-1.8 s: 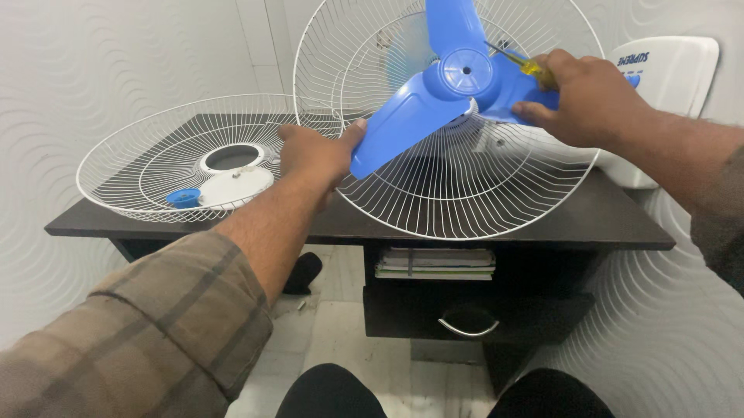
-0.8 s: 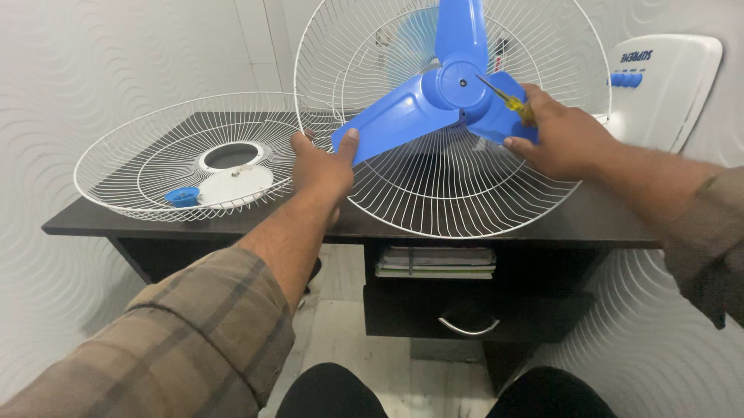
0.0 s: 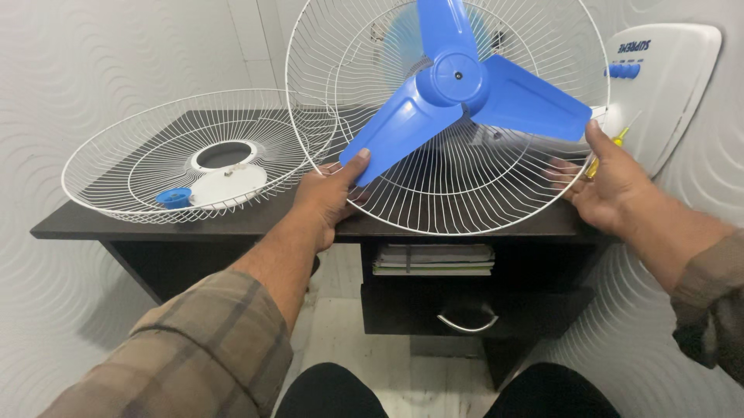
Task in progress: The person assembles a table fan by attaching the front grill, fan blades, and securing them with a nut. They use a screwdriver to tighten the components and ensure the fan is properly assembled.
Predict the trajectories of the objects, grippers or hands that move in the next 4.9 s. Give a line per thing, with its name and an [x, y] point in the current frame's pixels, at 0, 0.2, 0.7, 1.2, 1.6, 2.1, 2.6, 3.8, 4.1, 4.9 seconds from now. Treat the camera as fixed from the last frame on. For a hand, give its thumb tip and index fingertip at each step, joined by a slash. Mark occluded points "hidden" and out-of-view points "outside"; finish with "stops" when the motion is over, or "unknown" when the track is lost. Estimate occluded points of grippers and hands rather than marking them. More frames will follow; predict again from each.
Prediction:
blue three-blade fan propeller: [457, 78] [456, 77] [452, 81] [449, 78] [452, 75] [451, 69] [443, 53] [453, 77] [453, 83] [460, 80]
yellow-handled screwdriver: [616, 142] [600, 137] [594, 146] [596, 142] [607, 134] [633, 111] [616, 108] [470, 41] [461, 47] [491, 65]
white table fan body with rear grill: [451, 110] [449, 110] [446, 113] [443, 113] [442, 110] [443, 105] [436, 88] [448, 111] stops
left hand: [368, 155]/[362, 168] [364, 156]/[355, 168] [352, 163]/[304, 163] [426, 150]/[414, 70] [416, 153]/[423, 84] [412, 142]/[417, 75] [433, 121]/[414, 55] [307, 137]/[285, 117] [314, 138]/[297, 122] [320, 137]/[293, 124]
right hand: [588, 124]/[572, 146] [559, 141]/[556, 147] [562, 146]/[556, 156] [573, 140]/[558, 155] [588, 135]/[569, 150] [602, 108]/[584, 131] [582, 106]/[570, 124] [448, 99]/[488, 71] [458, 104]/[467, 57] [465, 137]/[497, 65]

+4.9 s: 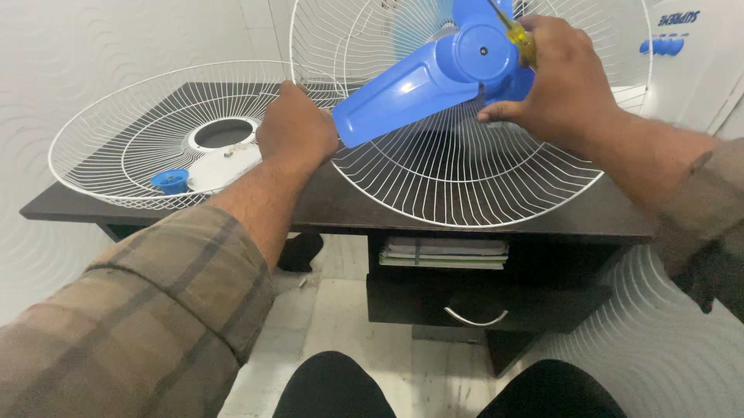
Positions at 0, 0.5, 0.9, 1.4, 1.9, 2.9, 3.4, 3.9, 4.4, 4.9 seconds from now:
blue three-blade fan propeller: [482, 53] [548, 20] outside [642, 23] [620, 65] [622, 60] [637, 48] [598, 7] [505, 11] [522, 11]
yellow-handled screwdriver: [518, 37] outside outside outside [672, 67] [678, 45] [703, 38] [655, 8] outside outside
white table fan body with rear grill: [470, 91] [463, 87] [465, 86] [448, 80] [439, 78] [445, 87] [451, 83] [459, 86] [468, 83] [471, 88]
left hand: [325, 115]/[296, 99] [322, 117]/[281, 89] [327, 127]/[289, 99] [406, 80]/[389, 50] [455, 52]/[435, 33] [455, 40]/[448, 39] [448, 62]/[447, 38] [323, 60]/[288, 18] [323, 96]/[287, 86] [316, 106]/[303, 84]
right hand: [484, 119]/[526, 37] [526, 58]/outside [603, 28]/[552, 13] [596, 57]/[673, 11] [580, 105]/[652, 96] [588, 104]/[661, 82] [597, 94]/[676, 80] [569, 52]/[623, 33] [506, 49]/[531, 37] [531, 35]/[531, 33]

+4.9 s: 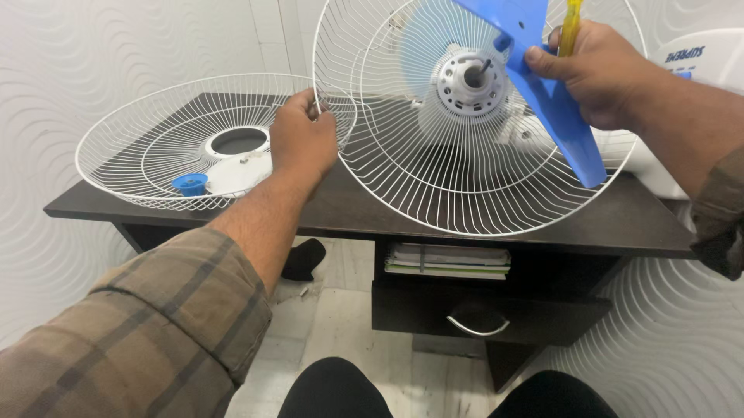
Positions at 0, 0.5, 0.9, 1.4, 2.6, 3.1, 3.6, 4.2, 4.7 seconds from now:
blue three-blade fan propeller: [522, 33] [499, 51] [488, 75] [479, 75] [486, 79] stops
yellow-handled screwdriver: [571, 20] [541, 26] [511, 68] [497, 78] [313, 114] [313, 127] [326, 126] [400, 76] [516, 91]
blue blade cap nut: [191, 183] [191, 183] [191, 183] [191, 183] hidden [208, 178] [191, 144] [290, 71] [467, 111]
left hand: [328, 114]/[317, 94] [322, 98]/[323, 94] [343, 107]/[328, 97] [332, 114]/[307, 93] [218, 181]/[211, 186] [224, 184]/[213, 189] [220, 158]/[221, 168] [328, 92]/[332, 75] [474, 138]/[483, 139]
right hand: [531, 55]/[532, 53] [505, 89]/[532, 68] [487, 121]/[516, 98] [468, 130]/[509, 117] [316, 155]/[350, 143] [318, 167]/[348, 156] [322, 167]/[356, 160] [378, 92]/[379, 111] [486, 92]/[458, 108]

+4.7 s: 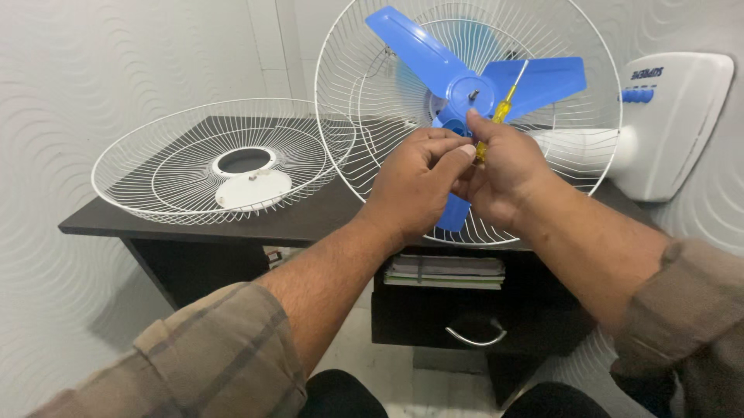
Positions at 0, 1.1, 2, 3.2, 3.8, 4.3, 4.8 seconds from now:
yellow-handled screwdriver: [502, 109] [400, 162] hidden [451, 219] stops
blue blade cap nut: [457, 129] hidden [496, 196] [510, 93] [491, 85] [484, 88] [482, 88]
left hand: [465, 154]/[474, 154] [408, 156]/[386, 156] [435, 172]/[433, 190] [462, 193]/[467, 110] [459, 180]/[461, 108] [382, 138]/[355, 100] [367, 122]/[351, 106]
right hand: [475, 110]/[450, 125] [474, 167]/[490, 158] [498, 169]/[492, 188] [529, 88]/[514, 89] [500, 85]/[492, 75] [488, 93]/[490, 74] [487, 96]/[484, 67]

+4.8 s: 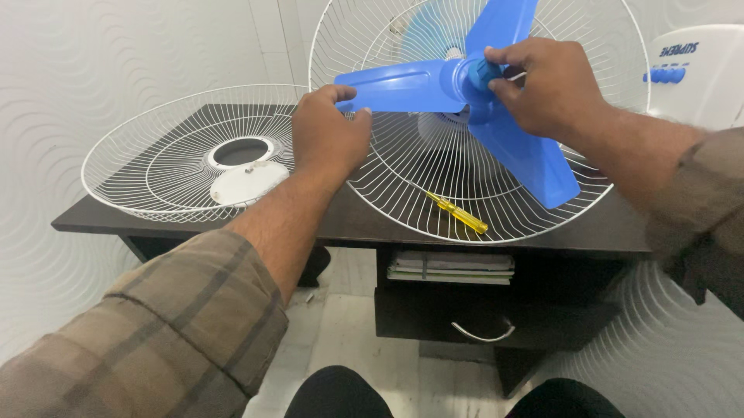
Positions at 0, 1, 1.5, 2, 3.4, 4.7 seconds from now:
left hand: [365, 110]/[348, 94] [365, 117]/[348, 99] [347, 120]/[331, 87] stops
right hand: [492, 82]/[489, 51] [494, 88]/[485, 57] [485, 90]/[489, 57] [480, 85]/[498, 63] [481, 83]/[495, 57] [473, 87]/[486, 50]

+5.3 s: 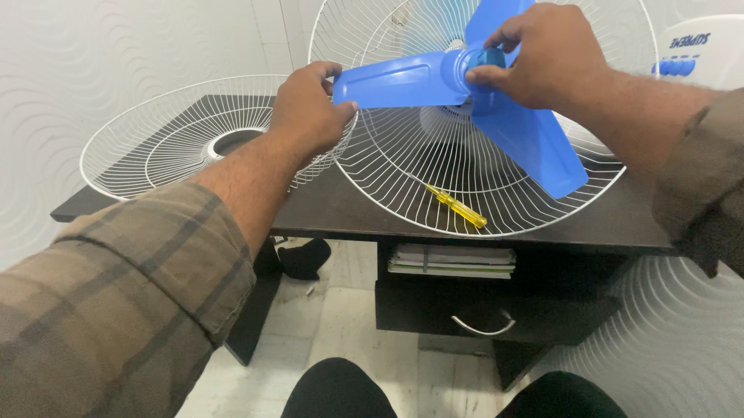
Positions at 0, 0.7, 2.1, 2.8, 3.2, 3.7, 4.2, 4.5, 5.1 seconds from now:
blue blade cap nut: [487, 62] [485, 64] [486, 66] [486, 73] [523, 54] [494, 47] [488, 42] [516, 44] [507, 53]
left hand: [352, 108]/[336, 73] [352, 108]/[336, 73] [352, 110]/[336, 75] [352, 109]/[335, 73] [353, 108]/[333, 72] [472, 59]/[467, 61] [478, 67]/[476, 62] [399, 110]/[386, 44] [360, 116]/[344, 86]
right hand: [478, 75]/[497, 44] [481, 88]/[487, 48] [491, 96]/[519, 62] [492, 93]/[495, 57] [522, 67]/[518, 43] [501, 71]/[503, 35] [496, 56]/[500, 46] [534, 39]/[508, 61] [517, 50]/[511, 44]

